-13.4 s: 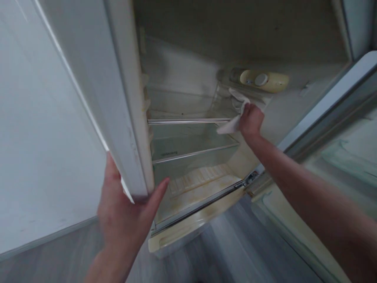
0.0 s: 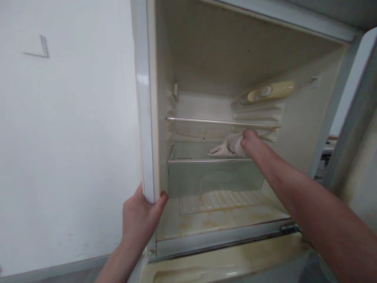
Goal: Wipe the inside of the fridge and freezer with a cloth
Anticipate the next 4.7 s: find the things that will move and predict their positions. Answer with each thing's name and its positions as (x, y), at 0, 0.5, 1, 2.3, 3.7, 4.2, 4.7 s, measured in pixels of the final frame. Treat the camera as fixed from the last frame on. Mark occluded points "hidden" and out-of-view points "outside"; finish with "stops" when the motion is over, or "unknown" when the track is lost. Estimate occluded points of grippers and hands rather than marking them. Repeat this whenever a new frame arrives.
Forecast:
white cleaning cloth: hidden (193, 146) (183, 151) (199, 140) (202, 144) (220, 147) (239, 151)

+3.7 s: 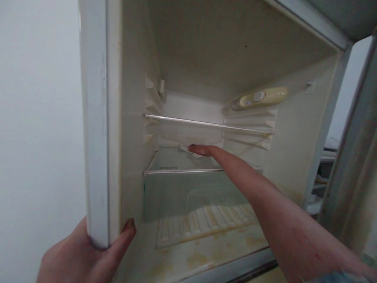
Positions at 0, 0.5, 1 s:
white cleaning cloth: (191, 151) (210, 155) (232, 160)

